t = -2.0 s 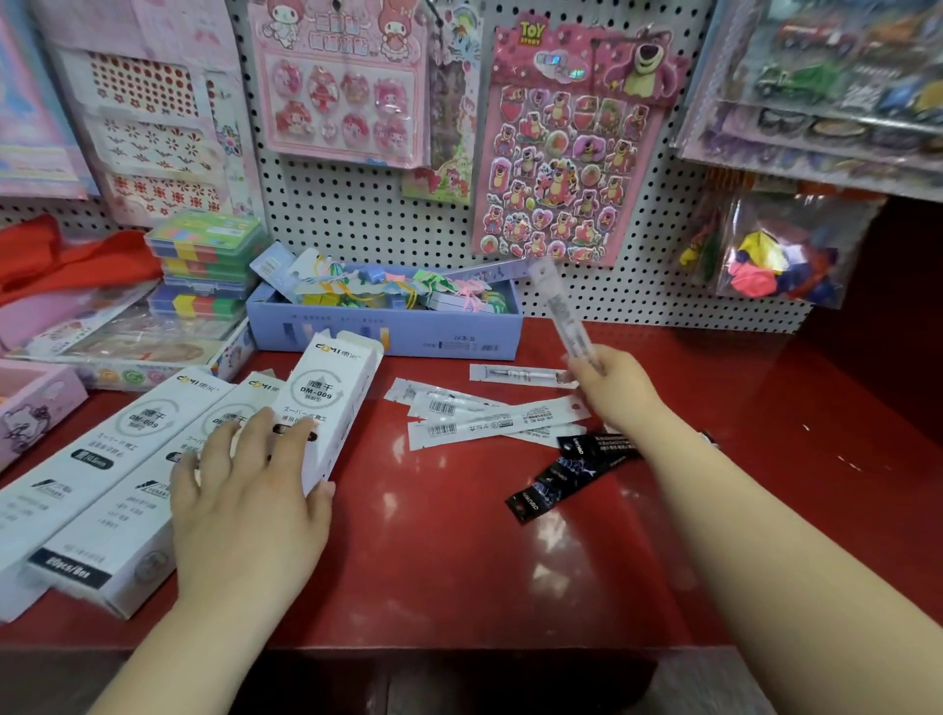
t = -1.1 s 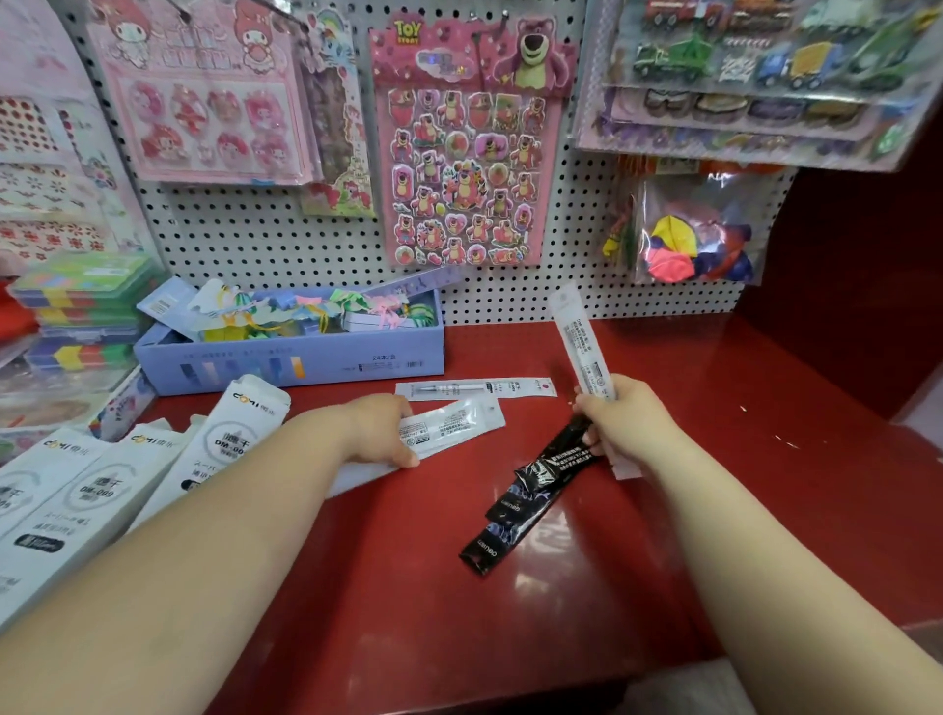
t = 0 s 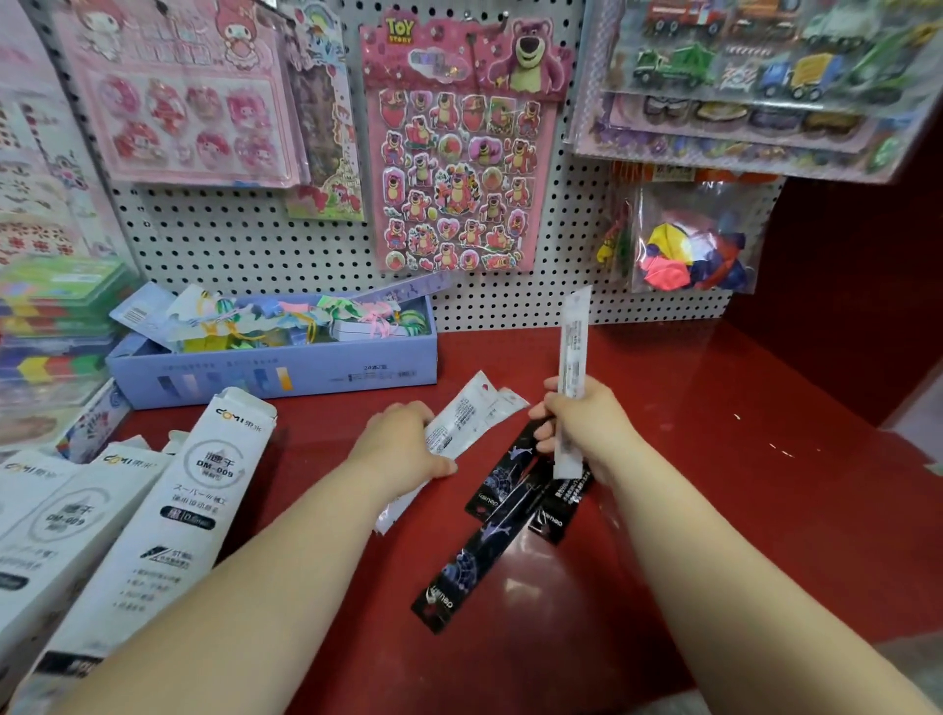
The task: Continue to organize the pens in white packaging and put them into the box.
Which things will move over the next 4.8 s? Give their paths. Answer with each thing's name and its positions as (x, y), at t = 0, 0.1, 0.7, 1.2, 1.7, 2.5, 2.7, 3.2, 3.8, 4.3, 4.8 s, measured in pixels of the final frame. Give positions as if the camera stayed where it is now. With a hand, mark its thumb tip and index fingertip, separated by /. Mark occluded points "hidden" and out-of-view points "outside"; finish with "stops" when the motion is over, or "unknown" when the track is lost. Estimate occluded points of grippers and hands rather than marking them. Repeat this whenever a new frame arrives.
bunch of pens in white packaging: (454, 435) (450, 447) (366, 410) (345, 377) (359, 403) (337, 444) (343, 465) (393, 430) (458, 406) (602, 375) (574, 380)
white pen box: (169, 538) (169, 538) (169, 538) (169, 538) (169, 538) (169, 538) (169, 538) (192, 534) (273, 554) (299, 489) (313, 504)
left hand: (458, 464)/(440, 427) (463, 469)/(441, 432) (394, 407)/(397, 387) (379, 396)/(378, 372) (408, 407)/(393, 373) (372, 394)/(358, 399) (356, 403)/(350, 408) (254, 540)/(187, 417) (271, 604)/(231, 494) (258, 602)/(237, 486) (266, 595)/(239, 538)
right hand: (546, 397)/(542, 385) (545, 402)/(540, 392) (429, 452)/(418, 473) (360, 445)/(372, 471) (340, 473)/(345, 450) (308, 504)/(299, 493) (322, 526)/(319, 529) (351, 483)/(344, 477) (400, 429)/(405, 415) (522, 352)/(515, 364) (489, 371)/(487, 365)

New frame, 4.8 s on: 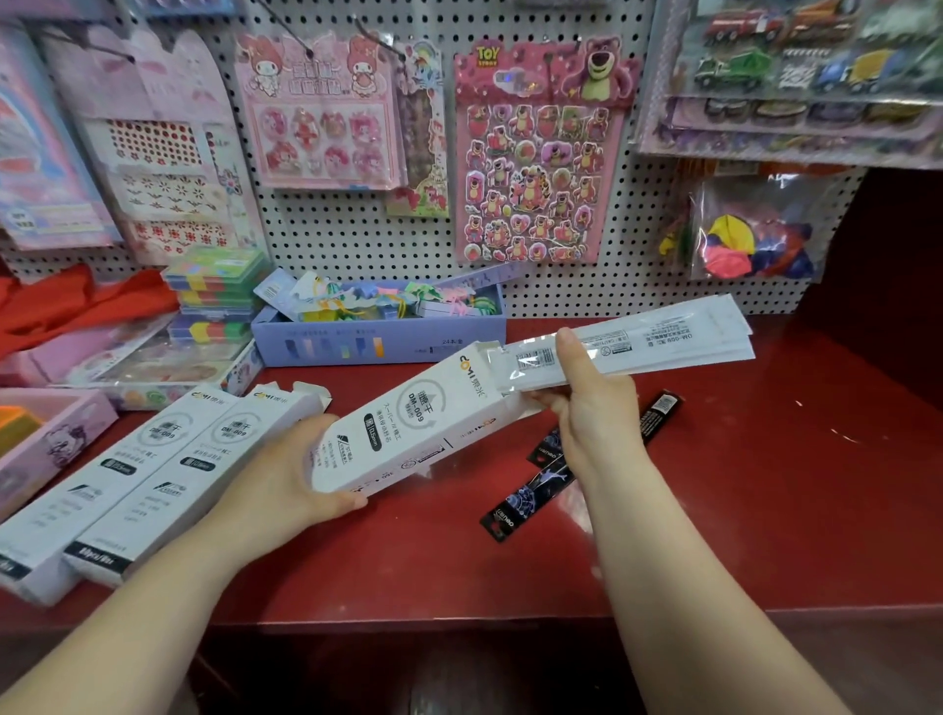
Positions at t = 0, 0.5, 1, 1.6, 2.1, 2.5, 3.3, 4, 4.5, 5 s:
bunch of pens in white packaging: (626, 343) (604, 338) (634, 345) (626, 370) (608, 356) (595, 345) (559, 336) (535, 346) (507, 365) hidden
right hand: (553, 331)/(551, 329) (519, 351)/(523, 351) (560, 330)/(565, 329) (558, 342)/(568, 345) (525, 351)/(529, 353) (496, 365)/(497, 371) (538, 332)/(524, 333) (570, 326)/(562, 329) (485, 376)/(477, 390) (508, 388)/(505, 393)

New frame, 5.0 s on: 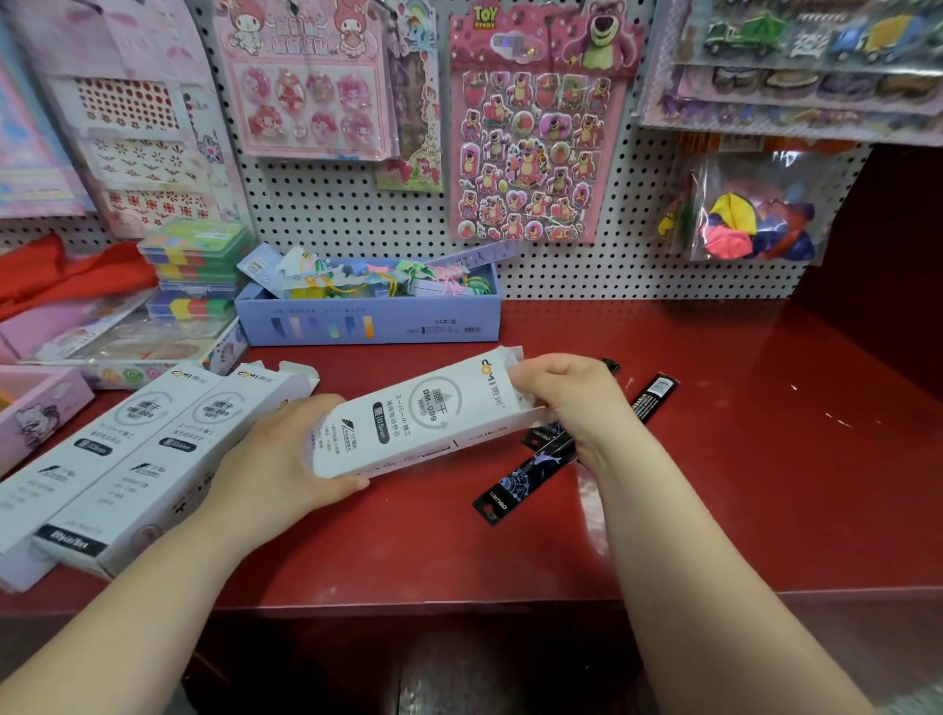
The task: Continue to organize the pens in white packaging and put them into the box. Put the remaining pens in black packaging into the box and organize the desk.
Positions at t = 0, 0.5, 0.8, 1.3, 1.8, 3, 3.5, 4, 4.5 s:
bunch of pens in black packaging: (548, 457) (548, 457) (548, 457) (554, 464) (544, 447) (446, 384) (378, 432) (385, 429) (387, 387)
white pen box: (417, 417) (408, 409) (356, 406) (330, 427) stops
white pen box: (169, 460) (169, 460) (169, 460) (169, 460) (169, 460) (169, 460) (169, 460) (198, 452) (148, 449)
left hand: (372, 477)/(359, 416) (371, 473)/(354, 426) (345, 448)/(315, 381) (515, 486)/(506, 448) (522, 462)/(498, 419) (500, 339)/(475, 274) (406, 333)/(419, 332) (234, 439)/(203, 387) (171, 481)/(140, 372)
right hand: (503, 369)/(501, 373) (520, 350)/(509, 343) (644, 399)/(609, 381) (575, 461)/(557, 443) (553, 462)/(534, 397) (426, 403)/(428, 387) (385, 430)/(394, 444) (387, 431)/(383, 437) (397, 394)/(382, 395)

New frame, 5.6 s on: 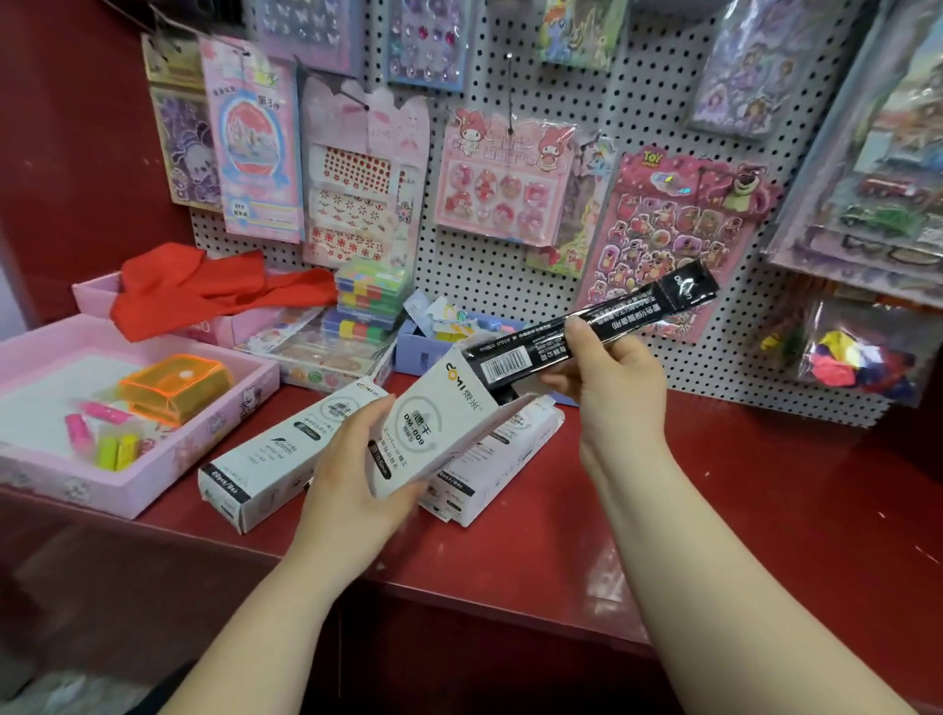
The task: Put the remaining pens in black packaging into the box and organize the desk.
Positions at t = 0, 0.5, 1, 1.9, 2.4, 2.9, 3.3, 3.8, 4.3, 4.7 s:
bunch of pens in black packaging: (592, 327) (592, 309) (552, 327) (479, 354) (473, 351) (468, 348) hidden hidden hidden hidden
white pen box: (424, 427) (418, 424) (437, 435) (421, 423) (432, 427) (408, 413) (359, 480) (354, 387) (343, 385) (344, 379)
left hand: (426, 475)/(399, 389) (424, 471)/(391, 385) (433, 480)/(410, 391) (426, 471)/(393, 385) (430, 472)/(404, 389) (419, 462)/(372, 385) (402, 413)/(388, 337) (376, 326)/(359, 308) (384, 344)/(370, 305) (381, 347)/(359, 288)
right hand: (565, 315)/(567, 333) (538, 314)/(542, 330) (503, 333)/(514, 336) (474, 362)/(489, 376) (485, 382)/(471, 390) (439, 394)/(473, 347) (407, 387)/(407, 369) (375, 315)/(370, 293) (375, 266)/(366, 241) (373, 299)/(365, 265)

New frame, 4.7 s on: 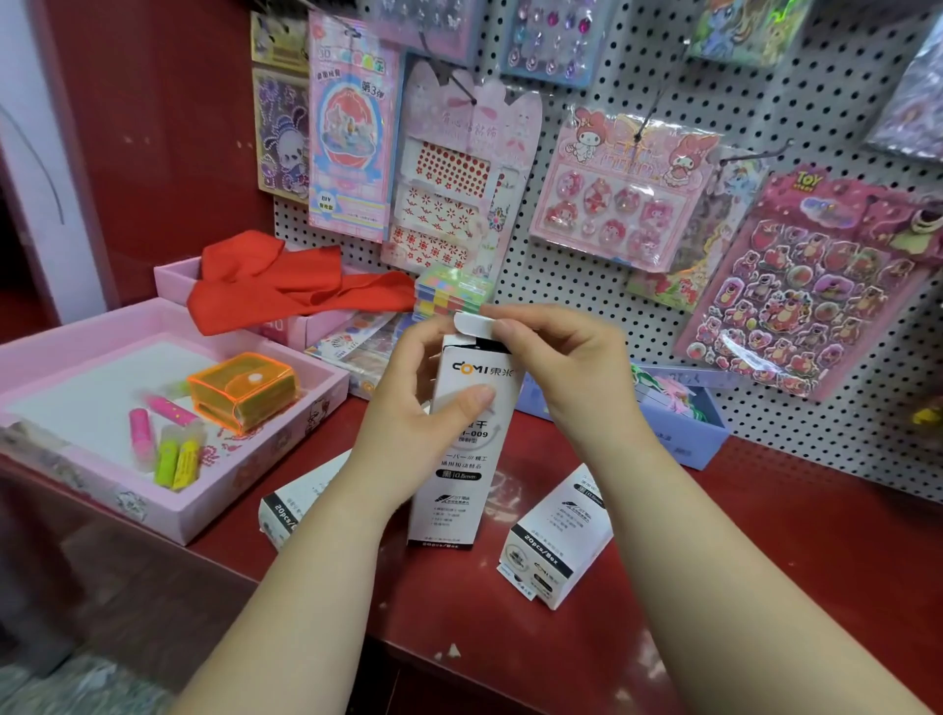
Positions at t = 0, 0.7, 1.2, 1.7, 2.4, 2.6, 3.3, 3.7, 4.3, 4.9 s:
white pen box: (564, 531) (564, 531) (564, 531) (596, 521) (668, 571) (701, 572) (864, 567) (859, 578) (875, 586) (880, 584)
white pen box: (464, 442) (467, 446) (476, 427) (472, 501) (476, 520) stops
left hand: (500, 395)/(484, 319) (486, 360)/(498, 324) (491, 458)/(453, 360) (493, 487)/(494, 436) (665, 608)/(624, 523) (666, 612)/(634, 515) (766, 459)/(705, 374) (723, 410)/(751, 392) (744, 398)/(748, 414) (757, 412)/(766, 417)
right hand: (488, 329)/(484, 287) (492, 345)/(482, 308) (503, 372)/(521, 312) (526, 499)/(563, 462) (636, 550)/(637, 503) (678, 572)/(675, 524) (746, 523)/(792, 412) (732, 491)/(794, 420) (762, 477)/(781, 440) (812, 403)/(844, 386)

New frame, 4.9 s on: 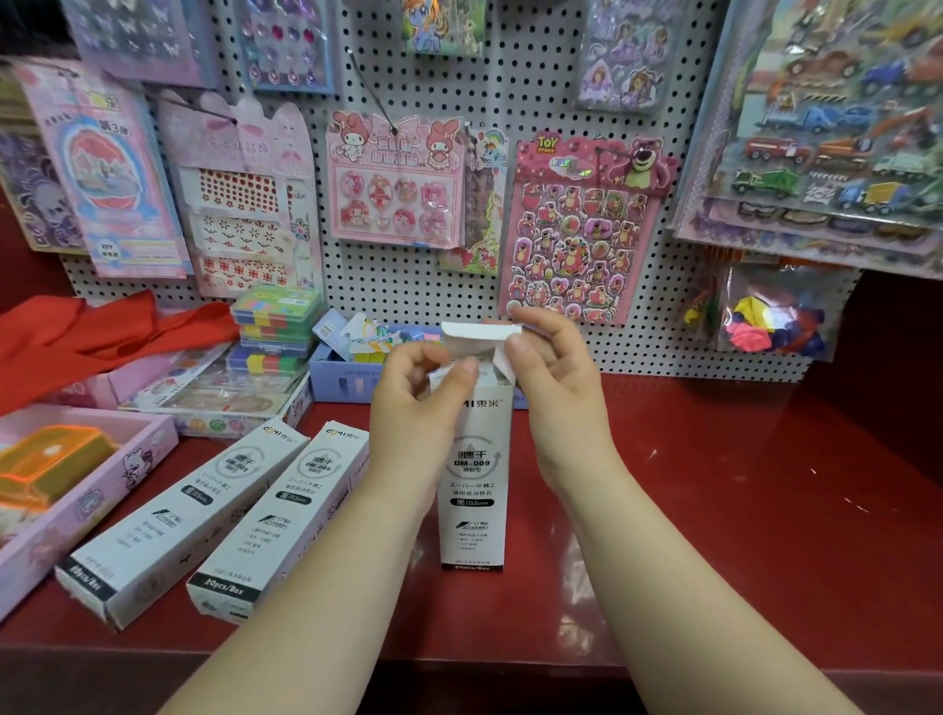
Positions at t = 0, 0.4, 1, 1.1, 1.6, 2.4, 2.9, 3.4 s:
white pen box: (476, 464) (472, 465) (479, 468) (481, 471) (483, 475) (413, 505) (360, 529) (326, 516)
white pen box: (184, 516) (184, 516) (184, 516) (184, 516) (184, 516) (184, 516) (215, 497) (209, 494)
left hand: (471, 354)/(461, 357) (448, 353)/(460, 353) (463, 354)/(473, 368) (461, 358)/(458, 336) (478, 393)/(499, 375) (440, 509)/(436, 456) (232, 496)/(211, 466) (197, 515)/(171, 491)
right hand: (497, 336)/(505, 318) (479, 376)/(484, 356) (498, 381)/(500, 375) (500, 382)/(503, 378) (497, 393)/(499, 384) (452, 426)/(459, 393) (377, 489)/(392, 449) (347, 478)/(361, 442)

